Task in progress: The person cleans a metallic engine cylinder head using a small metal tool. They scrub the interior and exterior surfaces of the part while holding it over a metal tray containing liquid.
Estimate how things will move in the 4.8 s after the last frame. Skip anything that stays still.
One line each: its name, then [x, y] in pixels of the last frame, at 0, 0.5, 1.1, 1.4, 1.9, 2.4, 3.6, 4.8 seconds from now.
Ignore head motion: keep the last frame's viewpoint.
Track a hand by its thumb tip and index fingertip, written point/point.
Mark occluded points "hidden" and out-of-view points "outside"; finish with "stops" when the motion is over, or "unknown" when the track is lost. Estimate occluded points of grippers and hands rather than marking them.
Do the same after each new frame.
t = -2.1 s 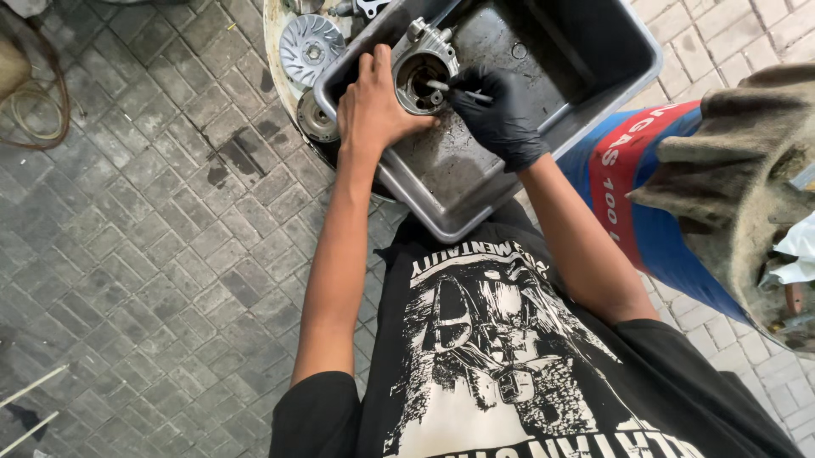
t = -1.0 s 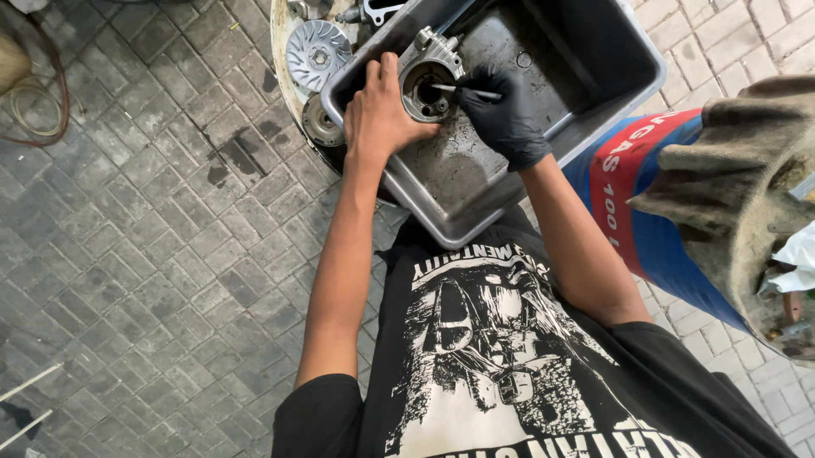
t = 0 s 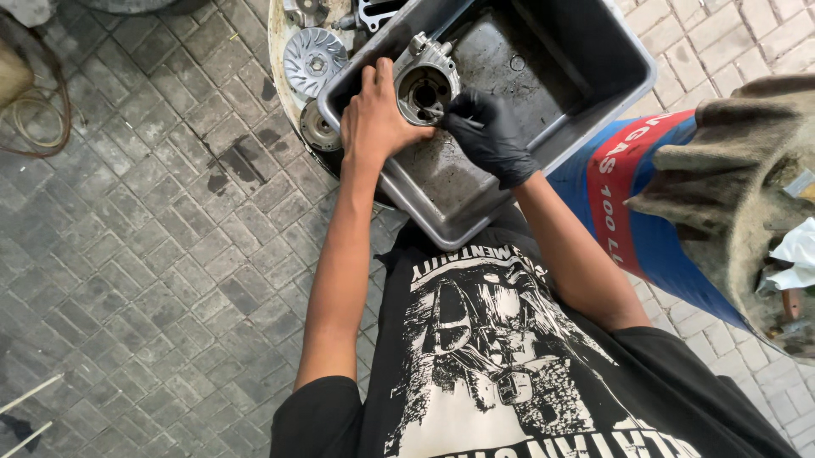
right hand: [442, 117]/[444, 116] [452, 108]/[450, 108] [445, 116]/[441, 120] [439, 119]/[439, 122] [447, 117]/[444, 115] [452, 106]/[448, 110] [444, 113]/[443, 114] [463, 111]/[460, 114]

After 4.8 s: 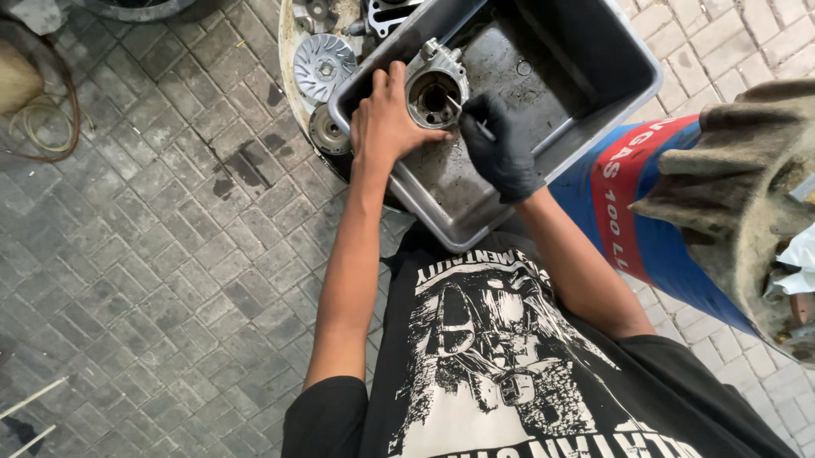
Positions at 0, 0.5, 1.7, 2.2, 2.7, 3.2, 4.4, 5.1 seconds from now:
silver engine cylinder head: [434, 87] [434, 86] [433, 85] [433, 83] [434, 86] [432, 98] [438, 109] [442, 111]
small thin metal-handled brush: [469, 117] [459, 120] [468, 114] [465, 107] [469, 102] [480, 105] [477, 123] [478, 120]
left hand: [453, 136]/[400, 81] [451, 134]/[399, 79] [445, 134]/[398, 75] [449, 131]/[398, 68] [443, 135]/[401, 77] [428, 148]/[410, 70] [437, 159]/[425, 66] [439, 161]/[431, 69]
right hand: [468, 115]/[465, 117] [452, 116]/[452, 120] [464, 103]/[454, 111] [453, 97]/[452, 112] [463, 96]/[457, 99] [466, 100]/[465, 112] [462, 125]/[458, 124] [468, 120]/[464, 129]

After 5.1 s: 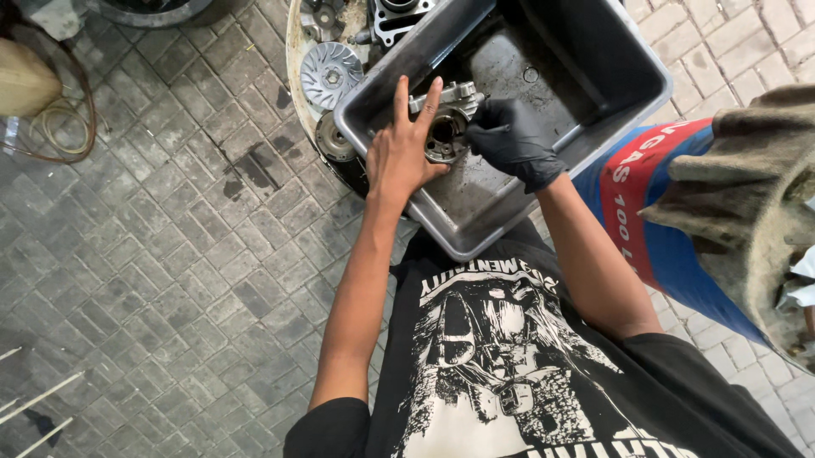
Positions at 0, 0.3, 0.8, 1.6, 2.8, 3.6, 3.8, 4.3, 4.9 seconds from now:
small thin metal-handled brush: [481, 131] [478, 130] [475, 131] [472, 128] [474, 155] [475, 159] [468, 160] [487, 150] [488, 147]
left hand: [443, 170]/[435, 80] [448, 170]/[437, 83] [446, 170]/[438, 83] [445, 171]/[438, 83] [450, 166]/[433, 85] [459, 169]/[437, 83] [461, 171]/[435, 87] [455, 169]/[447, 94] [454, 168]/[439, 98]
right hand: [472, 131]/[468, 139] [470, 129]/[469, 139] [463, 131]/[473, 139] [455, 125]/[467, 138] [469, 153]/[477, 161] [473, 155]/[470, 155] [462, 159]/[458, 157] [479, 152]/[470, 148] [478, 146]/[476, 147]

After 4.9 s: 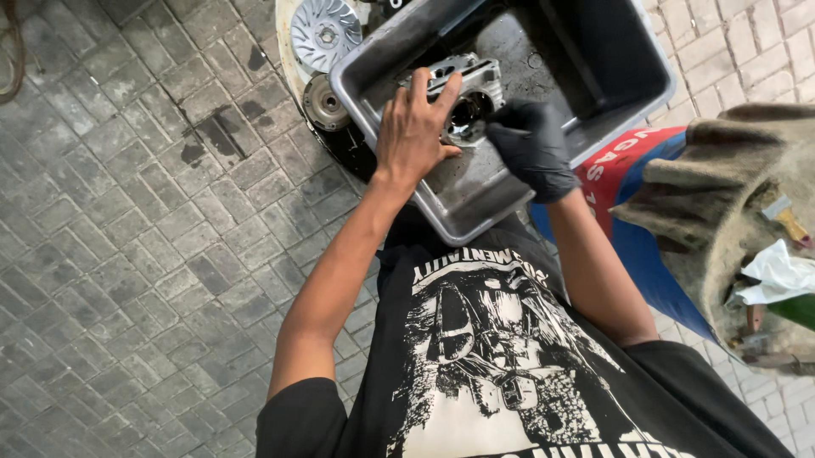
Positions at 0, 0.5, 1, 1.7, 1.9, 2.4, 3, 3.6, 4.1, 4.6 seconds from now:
small thin metal-handled brush: [498, 129] [500, 119] [488, 125] [484, 148] [487, 141] [490, 132] [488, 133] [488, 134] [495, 136] [483, 134]
right hand: [486, 127]/[485, 127] [489, 112]/[485, 119] [478, 126]/[478, 126] [478, 144]/[474, 145] [484, 135]/[482, 134] [483, 128]/[478, 123] [483, 132]/[474, 127] [480, 131]/[477, 134] [486, 129]/[483, 127] [474, 131]/[472, 123]

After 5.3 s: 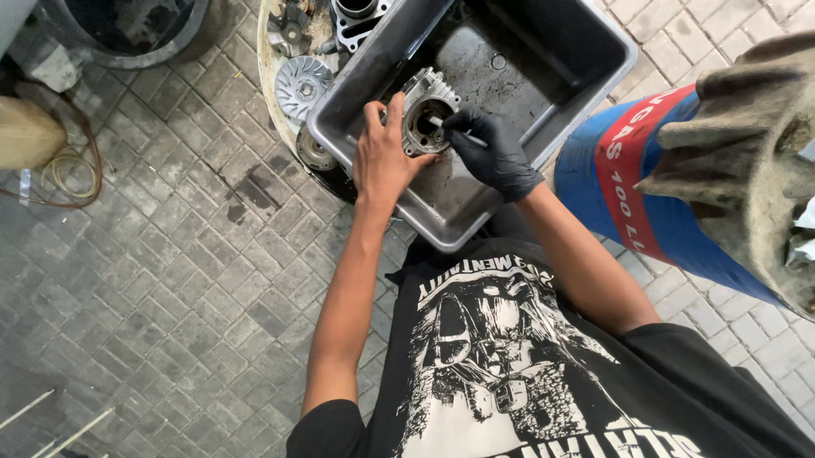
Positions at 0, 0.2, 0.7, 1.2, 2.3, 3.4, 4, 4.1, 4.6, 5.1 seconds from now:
silver engine cylinder head: [425, 112] [426, 112] [427, 113] [426, 112] [425, 112] [427, 111] [428, 111] [426, 110] [424, 112] [444, 98]
small thin metal-handled brush: [457, 132] [449, 141] [442, 152] [454, 141] [448, 143] [442, 145] [434, 140] [442, 143] [447, 146] [488, 121]
left hand: [432, 162]/[401, 98] [433, 163]/[402, 99] [428, 159]/[403, 100] [431, 162]/[403, 98] [428, 161]/[401, 100] [425, 159]/[401, 102] [421, 154]/[400, 101] [428, 159]/[401, 100] [429, 161]/[400, 98] [458, 141]/[430, 58]
right hand: [445, 132]/[442, 126] [444, 141]/[440, 136] [431, 152]/[426, 148] [444, 138]/[439, 134] [444, 143]/[439, 139] [435, 148]/[435, 142] [429, 159]/[433, 150] [434, 158]/[440, 151] [438, 154]/[443, 148] [478, 122]/[475, 116]

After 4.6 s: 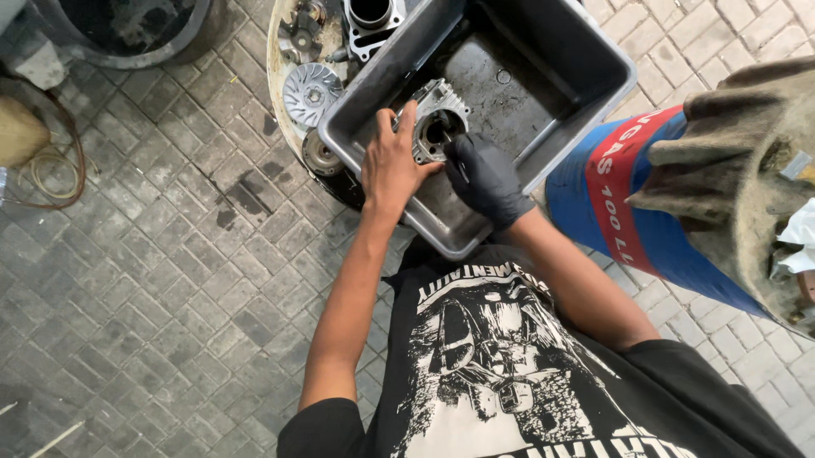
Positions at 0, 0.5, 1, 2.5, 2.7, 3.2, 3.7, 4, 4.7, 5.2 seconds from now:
silver engine cylinder head: [434, 122] [454, 109] [462, 102] [467, 99] [463, 99] [469, 92] [438, 105] [432, 106] [435, 94] [435, 89]
small thin metal-handled brush: [456, 155] [498, 132] [508, 129] [498, 122] [498, 137] [512, 115] [523, 104] [531, 62] [492, 49] [489, 77]
left hand: [437, 170]/[412, 108] [465, 151]/[443, 70] [464, 142]/[459, 61] [464, 143]/[462, 65] [469, 145]/[461, 63] [424, 126]/[457, 59] [442, 154]/[434, 58] [425, 153]/[433, 60] [441, 122]/[417, 42] [433, 76]/[412, 52]
right hand: [446, 163]/[451, 157] [488, 133]/[485, 127] [500, 127]/[494, 122] [492, 115]/[488, 113] [492, 128]/[487, 124] [510, 108]/[504, 106] [524, 76]/[519, 102] [520, 66]/[508, 79] [487, 56]/[485, 60] [478, 86]/[478, 74]

